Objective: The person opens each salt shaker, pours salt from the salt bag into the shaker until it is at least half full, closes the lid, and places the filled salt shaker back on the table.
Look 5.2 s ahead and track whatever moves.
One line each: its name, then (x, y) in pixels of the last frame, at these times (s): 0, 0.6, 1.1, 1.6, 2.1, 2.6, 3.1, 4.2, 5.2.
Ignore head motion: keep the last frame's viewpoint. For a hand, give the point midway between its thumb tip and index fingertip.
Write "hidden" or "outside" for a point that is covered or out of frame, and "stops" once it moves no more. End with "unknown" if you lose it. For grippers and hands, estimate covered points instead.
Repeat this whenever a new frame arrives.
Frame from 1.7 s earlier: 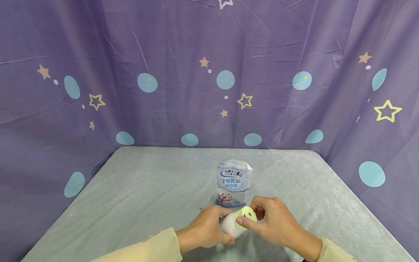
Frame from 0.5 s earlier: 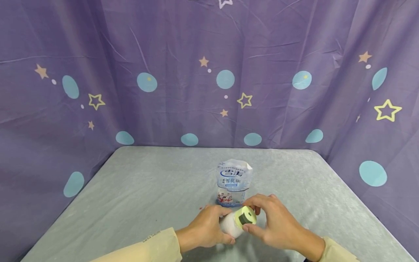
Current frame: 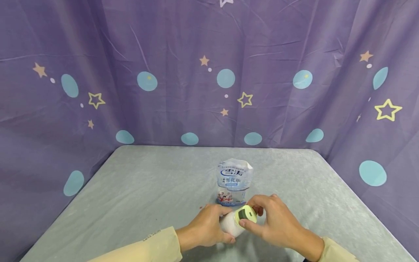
light green shaker lid: (246, 215) (247, 216) (246, 215) (246, 216) (246, 216) (246, 215) (247, 215) (244, 214) (230, 212)
left hand: (233, 232) (233, 232) (232, 232) (232, 233) (233, 232) (233, 231) (233, 231) (232, 231) (224, 231)

